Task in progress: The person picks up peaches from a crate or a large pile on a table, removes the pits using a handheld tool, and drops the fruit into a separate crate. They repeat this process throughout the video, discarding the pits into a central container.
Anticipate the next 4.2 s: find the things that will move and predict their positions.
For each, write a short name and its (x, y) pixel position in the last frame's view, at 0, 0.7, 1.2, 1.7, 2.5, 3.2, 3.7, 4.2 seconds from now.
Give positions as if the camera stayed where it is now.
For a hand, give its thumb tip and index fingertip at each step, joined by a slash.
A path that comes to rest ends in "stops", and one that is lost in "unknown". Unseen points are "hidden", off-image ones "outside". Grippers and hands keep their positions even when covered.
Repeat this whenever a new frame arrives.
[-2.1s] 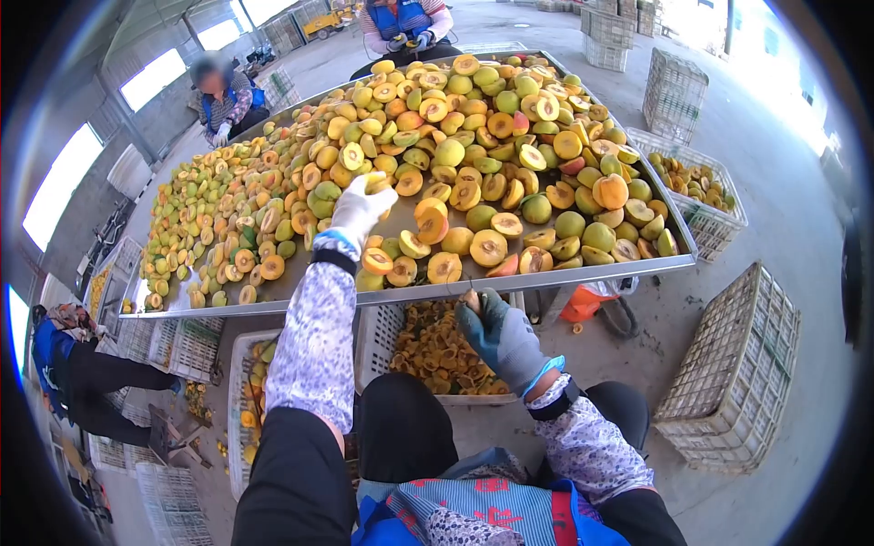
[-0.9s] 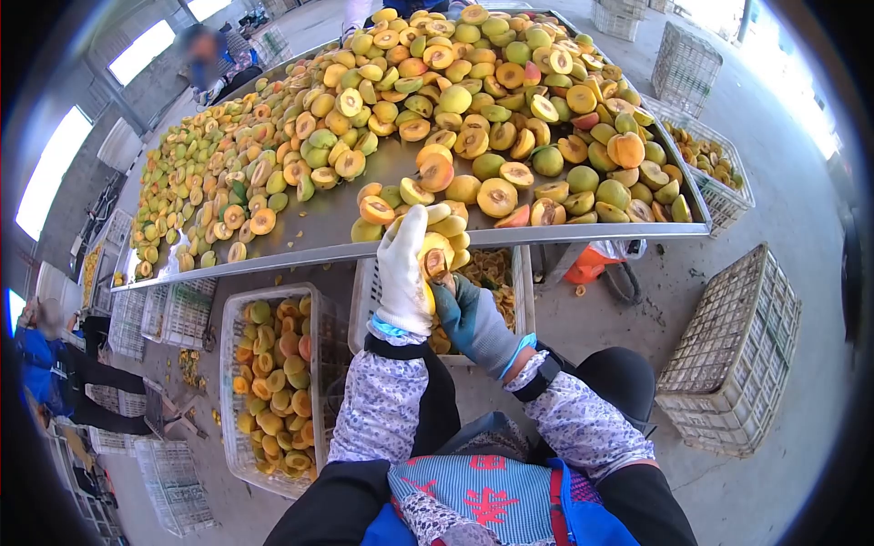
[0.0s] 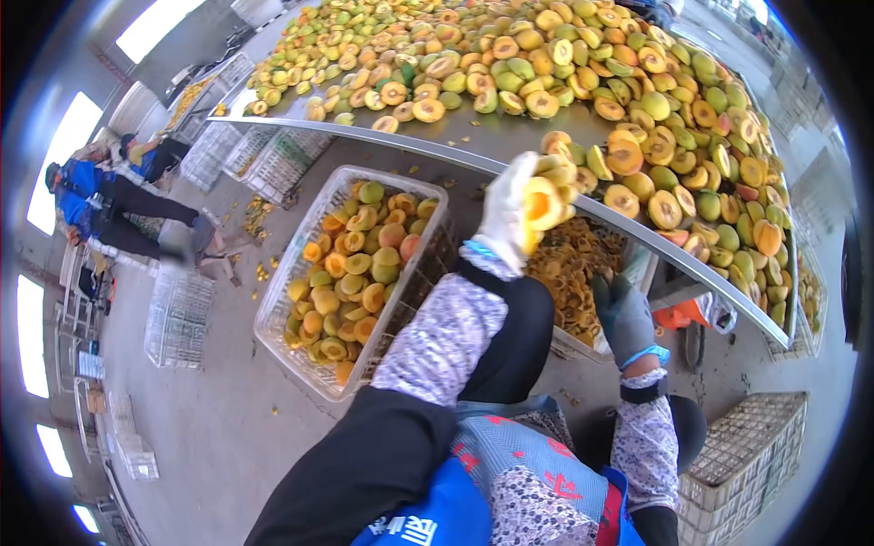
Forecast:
small metal pitting knife: (604, 265) (597, 272) (613, 270) (669, 238) (630, 248) (643, 253) (602, 287) (623, 257)
yellow-orange peach half: hidden hidden (580, 153) (665, 211) (642, 224) (646, 238) (590, 183) hidden
left hand: (524, 155)/(554, 163) (325, 276)/(303, 275) (585, 161)/(570, 146) (654, 177)/(668, 178) (636, 174)/(657, 201) (656, 191)/(664, 229) (575, 132)/(605, 158) (411, 185)/(398, 172)
right hand: (598, 280)/(606, 289) (591, 281)/(599, 290) (607, 278)/(615, 284) (660, 246)/(652, 240) (624, 253)/(608, 250) (637, 258)/(623, 301) (598, 294)/(600, 302) (617, 267)/(627, 272)

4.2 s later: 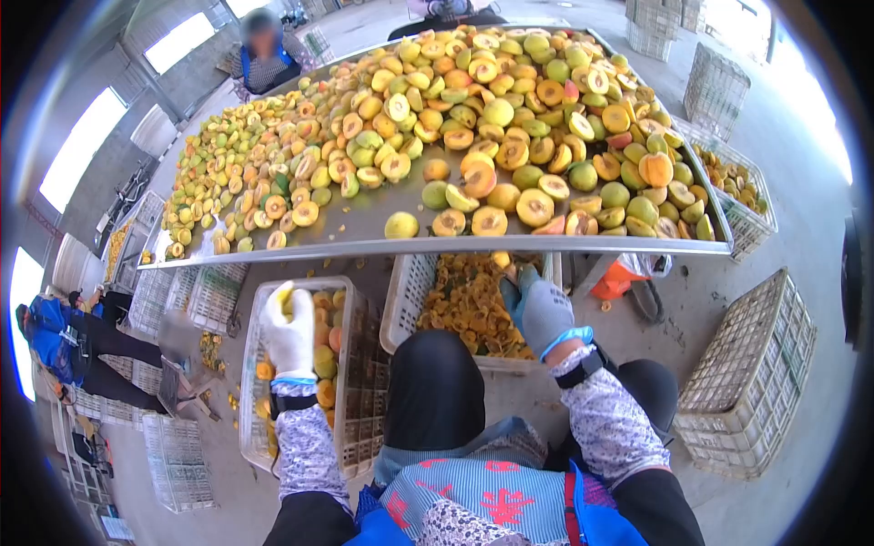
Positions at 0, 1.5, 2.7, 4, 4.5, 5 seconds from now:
small metal pitting knife: (509, 270) (495, 275) (490, 300) (508, 257) (503, 267) (500, 275)
yellow-green peach half: (402, 227) (491, 250) hidden hidden hidden hidden
pale yellow-green peach half: (462, 198) (462, 198) (462, 198) (498, 236) (496, 246) (498, 252)
left hand: (301, 293)/(288, 285) (474, 208)/(507, 225) (304, 291)/(294, 286) (468, 202)/(494, 202) (471, 210)/(499, 197) (478, 217)/(502, 205)
right hand: (506, 283)/(521, 282) (487, 284)/(481, 294) (484, 306)/(495, 309) (500, 263)/(503, 263) (494, 277)/(496, 273) (491, 285)/(491, 278)

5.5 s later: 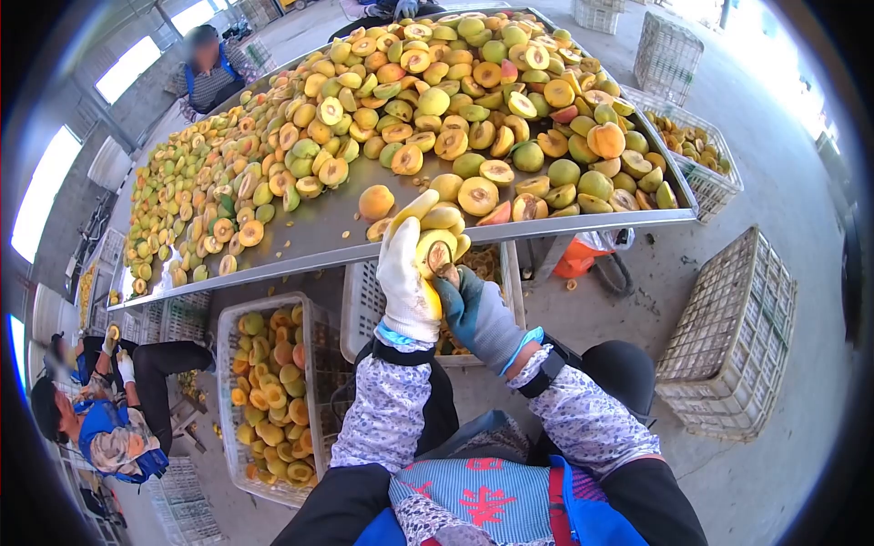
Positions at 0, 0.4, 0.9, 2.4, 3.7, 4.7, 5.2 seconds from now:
small metal pitting knife: (448, 272) (446, 275) (444, 293) hidden (457, 236) (451, 257) (454, 247)
pale yellow-green peach half: (436, 253) (437, 255) (436, 273) hidden hidden hidden hidden
orange peach half: (377, 203) (377, 203) (377, 203) (377, 203) (440, 214) (437, 238) (445, 235)
left hand: (402, 221)/(428, 198) (406, 222)/(431, 204) (434, 224)/(458, 229) (248, 359)/(234, 358) (396, 189)/(433, 171) (392, 198)/(440, 194) (413, 189)/(452, 182)
right hand: (435, 286)/(437, 284) (436, 283)/(424, 296) (435, 295)/(442, 331) (433, 319)/(450, 318) (451, 253)/(455, 253) (441, 273)/(444, 276) (455, 262)/(449, 299)

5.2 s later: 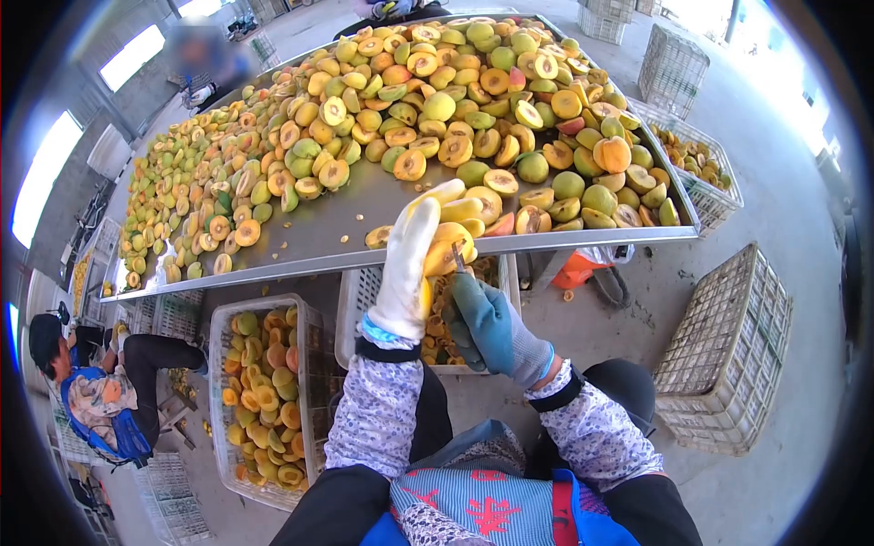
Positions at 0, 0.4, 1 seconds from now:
small metal pitting knife: (457, 259) (445, 277) hidden
orange peach half: (449, 247) (452, 260) (455, 276)
left hand: (419, 199)/(458, 192) (450, 213)/(474, 246) (458, 225)/(475, 269)
right hand: (458, 275)/(450, 312) (450, 287)/(449, 335) (439, 295)/(457, 340)

